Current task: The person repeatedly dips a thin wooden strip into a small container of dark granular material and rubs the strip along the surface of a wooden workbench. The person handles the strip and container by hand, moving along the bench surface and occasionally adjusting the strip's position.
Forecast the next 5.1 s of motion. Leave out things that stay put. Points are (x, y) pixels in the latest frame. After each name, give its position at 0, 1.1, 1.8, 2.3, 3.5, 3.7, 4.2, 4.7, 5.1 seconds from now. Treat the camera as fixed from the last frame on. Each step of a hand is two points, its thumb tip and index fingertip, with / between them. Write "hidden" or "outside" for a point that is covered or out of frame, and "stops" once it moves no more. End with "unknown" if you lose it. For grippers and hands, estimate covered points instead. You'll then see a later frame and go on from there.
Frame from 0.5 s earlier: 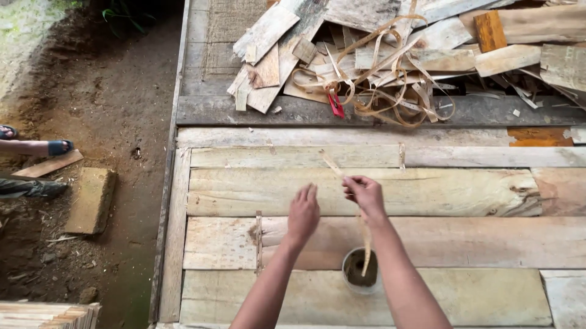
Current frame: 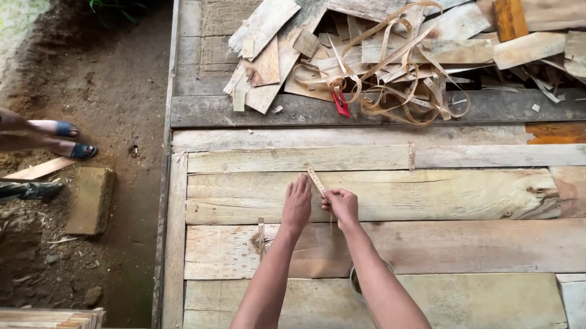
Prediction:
thin tan wooden strip: (324, 194) (332, 226) (331, 234) (329, 234) (455, 321) outside (399, 301) (374, 283) (376, 286)
left hand: (308, 197)/(311, 182) (308, 196)/(317, 178) (309, 197)/(320, 183) (309, 196)/(318, 182) (480, 303)/(477, 277) (478, 316)/(478, 294) (387, 279)/(381, 253) (360, 314)/(380, 286) (360, 307)/(374, 278)
right hand: (323, 192)/(325, 193) (324, 194)/(327, 204) (318, 187)/(317, 191) (316, 191)/(315, 190) (461, 304)/(472, 294) (467, 317)/(483, 302) (400, 307)/(397, 303) (375, 291)/(379, 290) (383, 292)/(382, 293)

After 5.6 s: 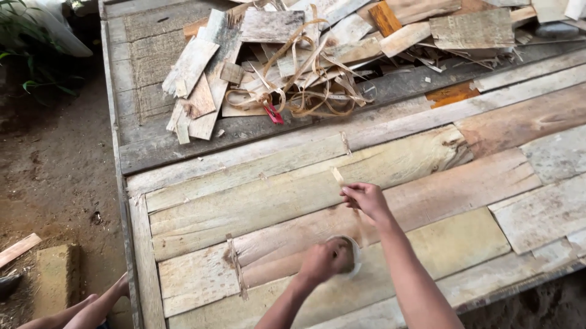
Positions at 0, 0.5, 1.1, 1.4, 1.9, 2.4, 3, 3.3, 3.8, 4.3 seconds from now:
thin tan wooden strip: (350, 197) (305, 171) (313, 183) (295, 160) (293, 158) (330, 179) (360, 211) (371, 220) (381, 279) (368, 298)
left hand: (341, 252)/(342, 242) (276, 181)/(278, 164) (283, 171)/(290, 153) (279, 168)/(290, 153) (280, 170)/(292, 154) (282, 170)/(291, 156) (283, 169)/(293, 149) (348, 190)/(348, 184) (365, 240)/(358, 223) (363, 272)/(357, 260)
right hand: (342, 192)/(341, 190) (293, 157)/(294, 159) (293, 159)/(293, 160) (291, 155)/(291, 157) (292, 154)/(292, 156) (292, 157)/(291, 160) (360, 180)/(361, 178) (366, 202)/(365, 197) (369, 246)/(365, 240) (368, 282)/(365, 267)

